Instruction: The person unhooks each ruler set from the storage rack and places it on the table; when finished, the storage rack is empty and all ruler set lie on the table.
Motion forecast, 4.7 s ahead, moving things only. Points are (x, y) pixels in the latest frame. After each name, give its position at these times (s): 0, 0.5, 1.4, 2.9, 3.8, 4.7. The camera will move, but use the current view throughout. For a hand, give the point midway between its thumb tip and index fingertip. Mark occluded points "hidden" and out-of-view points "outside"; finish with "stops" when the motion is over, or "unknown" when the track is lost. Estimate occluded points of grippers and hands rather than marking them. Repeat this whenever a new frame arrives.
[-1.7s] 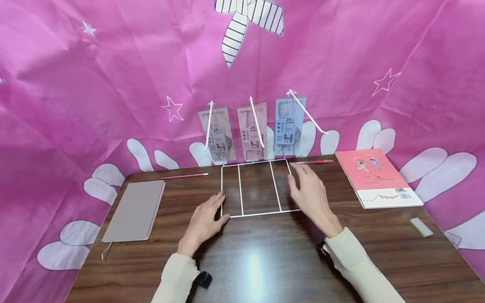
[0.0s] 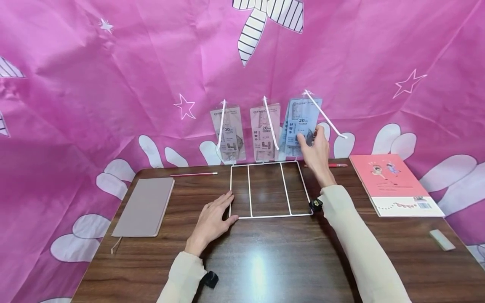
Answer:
blue ruler set: (303, 125) (304, 128) (305, 138) (316, 157) (324, 173) (333, 186)
right hand: (312, 131) (313, 134) (314, 144) (326, 161) (334, 178) (343, 191)

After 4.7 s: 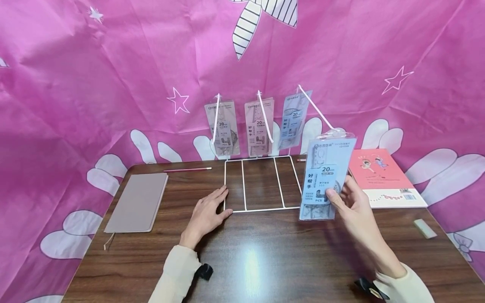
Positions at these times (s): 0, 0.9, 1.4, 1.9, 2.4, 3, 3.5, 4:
blue ruler set: hidden (341, 179) (348, 177) (347, 179) (345, 183) (344, 191) (343, 189) (334, 172)
right hand: (335, 184) (355, 185) (361, 183) (362, 185) (360, 186) (361, 189) (359, 188) (336, 168)

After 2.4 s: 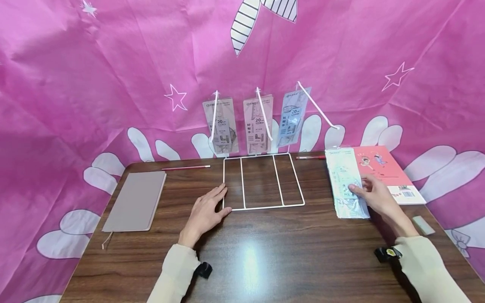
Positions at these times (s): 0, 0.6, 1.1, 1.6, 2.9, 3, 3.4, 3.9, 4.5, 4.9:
blue ruler set: (346, 183) (345, 190) (344, 188) (338, 192) stops
blue ruler set: (293, 116) (293, 116) (293, 116) (293, 116) (296, 119) (295, 119) (296, 122) (300, 126) (301, 130) (302, 131)
right hand: (360, 184) (360, 187) (359, 186) (335, 165) (301, 123) (301, 123) (303, 125) (308, 130) (308, 135) (309, 135)

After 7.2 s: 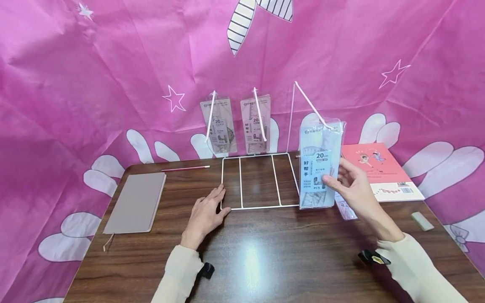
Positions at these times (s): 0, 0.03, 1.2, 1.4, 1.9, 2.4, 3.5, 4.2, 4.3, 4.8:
blue ruler set: hidden hidden (339, 186) (336, 185) (324, 185) (320, 182) (300, 188) stops
right hand: (330, 169) (331, 170) (352, 183) (351, 185) (337, 183) (332, 179) (317, 170) (277, 135) (273, 132) (268, 125)

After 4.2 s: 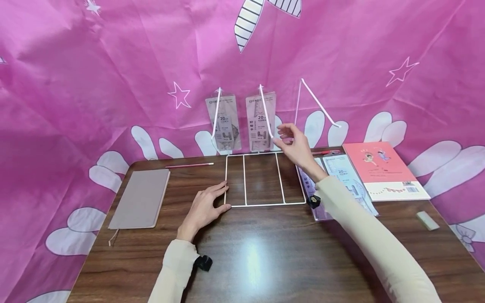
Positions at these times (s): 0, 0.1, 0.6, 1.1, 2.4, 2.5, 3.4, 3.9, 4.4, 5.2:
pink ruler set: (261, 122) (261, 122) (260, 122) (259, 124) (264, 145) (264, 146) (265, 157) (268, 167) (270, 171) (264, 180)
right hand: (281, 133) (278, 130) (273, 123) (268, 124) (273, 143) (274, 145) (274, 155) (278, 165) (282, 172) (277, 181)

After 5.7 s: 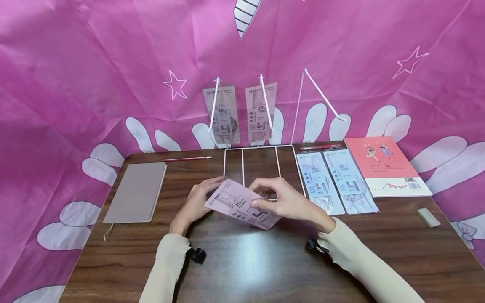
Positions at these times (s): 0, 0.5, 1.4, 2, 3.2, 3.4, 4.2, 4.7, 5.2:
pink ruler set: (242, 204) (242, 215) (247, 227) stops
right hand: (254, 204) (243, 210) (242, 223) (244, 221) (250, 192) (254, 169) (274, 117) (270, 119) (271, 123)

